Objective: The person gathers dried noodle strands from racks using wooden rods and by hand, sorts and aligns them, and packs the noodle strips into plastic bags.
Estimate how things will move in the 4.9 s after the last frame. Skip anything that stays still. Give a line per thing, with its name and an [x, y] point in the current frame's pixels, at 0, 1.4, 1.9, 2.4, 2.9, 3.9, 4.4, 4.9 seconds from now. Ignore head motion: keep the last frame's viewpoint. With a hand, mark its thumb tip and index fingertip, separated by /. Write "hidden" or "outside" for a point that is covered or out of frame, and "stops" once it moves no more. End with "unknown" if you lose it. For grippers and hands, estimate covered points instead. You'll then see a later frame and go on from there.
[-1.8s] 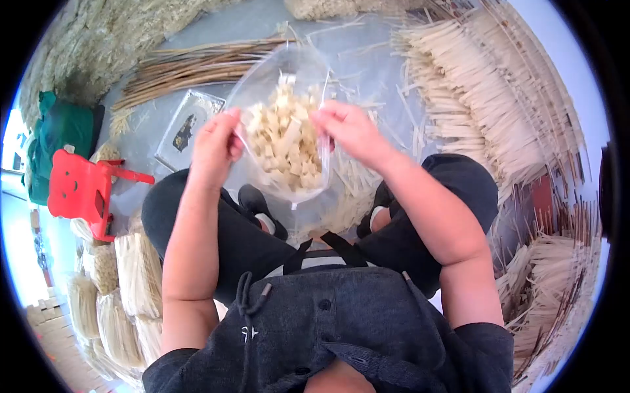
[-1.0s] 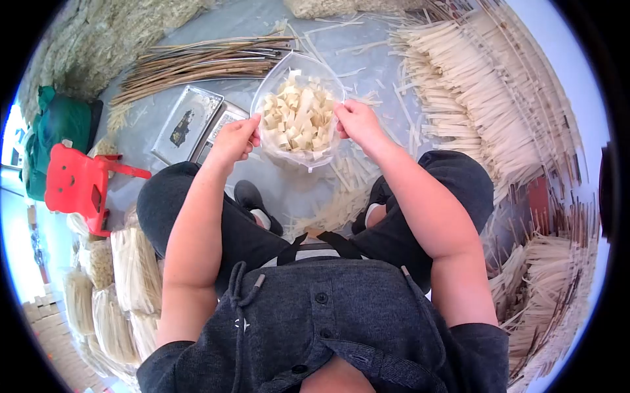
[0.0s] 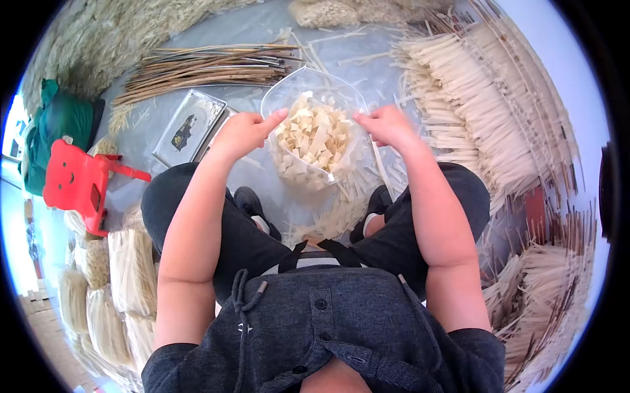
clear zip bag of noodles: [313, 133] [304, 138] [308, 135] [304, 149] [295, 159] [305, 154] [311, 161] [321, 203]
left hand: [278, 113]/[262, 140] [275, 132]/[271, 141] [276, 129]/[272, 141] [291, 123]/[293, 135] [292, 132]/[292, 147] [283, 129]/[268, 140] [288, 146]/[279, 161] [321, 169]/[318, 187]
right hand: [353, 117]/[369, 135] [315, 155]/[318, 156] [318, 161]/[319, 155] [321, 128]/[336, 133] [306, 136]/[318, 155] [323, 83]/[343, 91] [340, 149]/[351, 163] [332, 179]/[334, 185]

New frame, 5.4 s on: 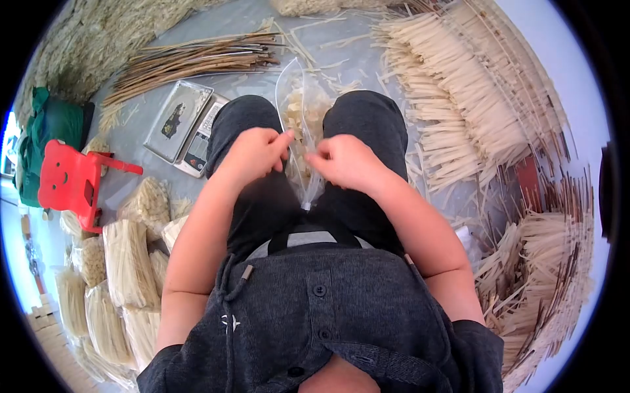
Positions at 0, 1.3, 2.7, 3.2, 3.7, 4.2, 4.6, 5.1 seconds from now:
clear zip bag of noodles: [303, 133] [303, 129] [312, 125] [311, 125] [311, 125] [297, 146] [282, 158] [269, 163]
left hand: [290, 139]/[281, 156] [298, 188]/[303, 182] [280, 141]/[300, 137] [276, 74]/[289, 73] [297, 69]/[286, 81] [310, 97]/[285, 112] [310, 158]/[302, 177] [282, 127]/[277, 140]
right hand: [314, 155]/[324, 162] [319, 199]/[323, 195] [317, 195]/[328, 195] [319, 193]/[330, 194] [320, 197]/[329, 196] [319, 198]/[328, 199] [302, 192]/[313, 198] [301, 146]/[305, 155]

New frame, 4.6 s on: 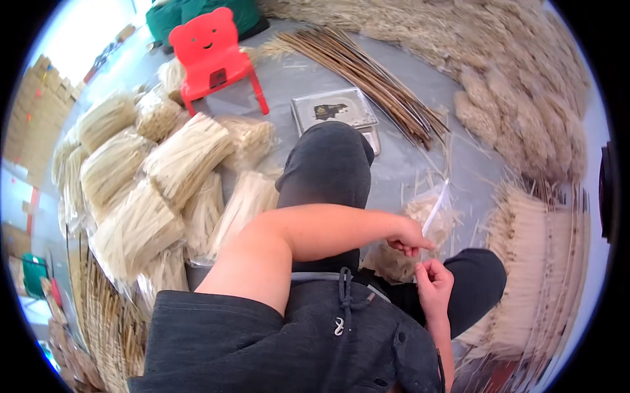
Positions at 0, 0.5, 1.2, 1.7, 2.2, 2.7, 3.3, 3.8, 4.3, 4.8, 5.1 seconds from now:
clear zip bag of noodles: [413, 231] [406, 226] [264, 87] [209, 218] [230, 219] [333, 255] hidden hidden hidden hidden hidden
bunch of loose noodle strips: hidden hidden hidden hidden hidden [477, 255] [447, 246] [454, 221] [458, 277] [462, 271] [465, 298]
small handful of noodle strips: hidden hidden hidden hidden hidden hidden hidden [418, 248] [396, 224] [450, 209] [461, 204]
left hand: [429, 247]/[412, 254] [437, 214]/[428, 219] [214, 69]/[210, 91] [157, 264]/[155, 274] [245, 256]/[230, 220] [382, 159]/[389, 136] [369, 276]/[372, 277] [400, 250]/[401, 251] [386, 223]/[386, 219] [442, 219]/[438, 218] [456, 213]/[450, 213]
right hand: [417, 266]/[419, 275] [447, 240]/[442, 247] [484, 237]/[476, 244] [494, 243]/[485, 251] [480, 255]/[474, 263] [521, 284]/[518, 280] [443, 270]/[447, 267] [455, 240]/[455, 239] [462, 299]/[463, 298] [455, 290]/[459, 291] [455, 303]/[452, 310]

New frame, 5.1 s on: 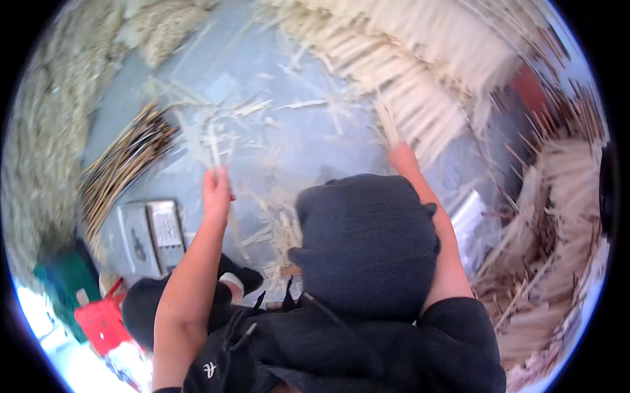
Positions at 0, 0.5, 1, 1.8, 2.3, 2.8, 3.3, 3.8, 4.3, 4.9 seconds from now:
bunch of loose noodle strips: [388, 123] [373, 76] [299, 63] [303, 91] [307, 90] [272, 113] [278, 118] [278, 118] [278, 118] [284, 126]
small handful of noodle strips: [213, 152] [157, 124] [188, 118] [181, 84] [216, 82] [259, 127] hidden hidden hidden hidden
left hand: [223, 170]/[224, 172] [176, 124]/[175, 128] [173, 137]/[175, 137] [184, 83]/[181, 84] [217, 94]/[212, 82] [251, 130]/[256, 112] [264, 44]/[259, 35] [262, 63]/[252, 63] [248, 38]/[249, 42] [275, 126]/[271, 128]
right hand: [386, 145]/[396, 148] [378, 106]/[374, 87] [322, 79]/[320, 65] [303, 118]/[316, 92] [303, 113]/[320, 87] [264, 116]/[278, 111] [305, 97]/[317, 116] [301, 99]/[315, 116] [300, 101]/[315, 116] [290, 111]/[302, 124]

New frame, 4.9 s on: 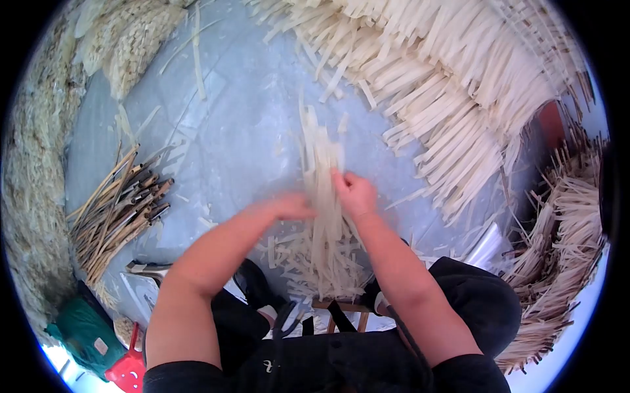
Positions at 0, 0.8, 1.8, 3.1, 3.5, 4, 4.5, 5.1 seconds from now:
bunch of loose noodle strips: [325, 192] [323, 208] [318, 215] [333, 225] [339, 237] stops
left hand: [320, 203]/[310, 198] [308, 195]/[303, 196] [217, 101]/[206, 88] [332, 237]/[317, 225] [335, 246]/[326, 236] [426, 383]/[436, 344] [426, 353]/[424, 329] [359, 246]/[352, 227]
right hand: [332, 174]/[344, 185] [356, 166]/[363, 178] [347, 134]/[358, 141] [344, 224]/[358, 213] [380, 233]/[383, 223] [552, 307]/[550, 295] [503, 217]/[504, 209] [507, 115]/[509, 119]

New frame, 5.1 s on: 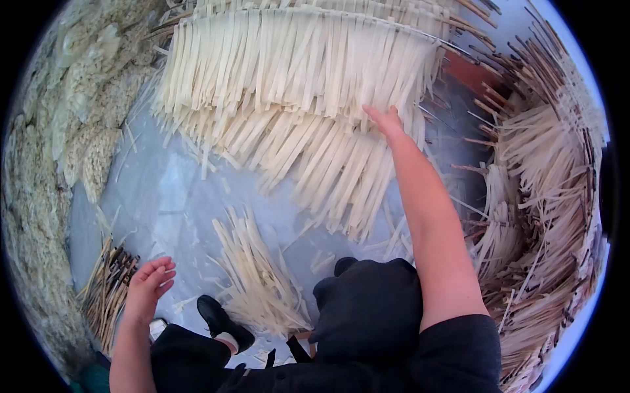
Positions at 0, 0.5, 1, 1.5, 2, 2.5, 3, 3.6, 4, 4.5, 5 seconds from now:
wooden rod draped with noodles: [300, 29] [300, 29] [300, 29] [300, 29] [300, 60] [296, 200] [256, 227] [256, 256] [256, 253] [237, 251] [238, 235]
left hand: [162, 269]/[167, 260] [176, 271]/[180, 265] [179, 276]/[182, 269] [161, 283]/[163, 278] [173, 266]/[174, 258] [163, 196]/[159, 171] [157, 271]/[149, 257] [205, 278]/[195, 270] [217, 274]/[209, 266] [215, 264]/[205, 254] [211, 254]/[203, 245]
right hand: [365, 107]/[383, 108] [341, 102]/[347, 108] [407, 83]/[412, 107] [430, 84]/[440, 66] [424, 106]/[429, 100] [480, 238]/[481, 226] [402, 239]/[403, 218] [364, 261]/[376, 237] [358, 248]/[372, 229] [365, 245]/[384, 228] [374, 234]/[387, 217]

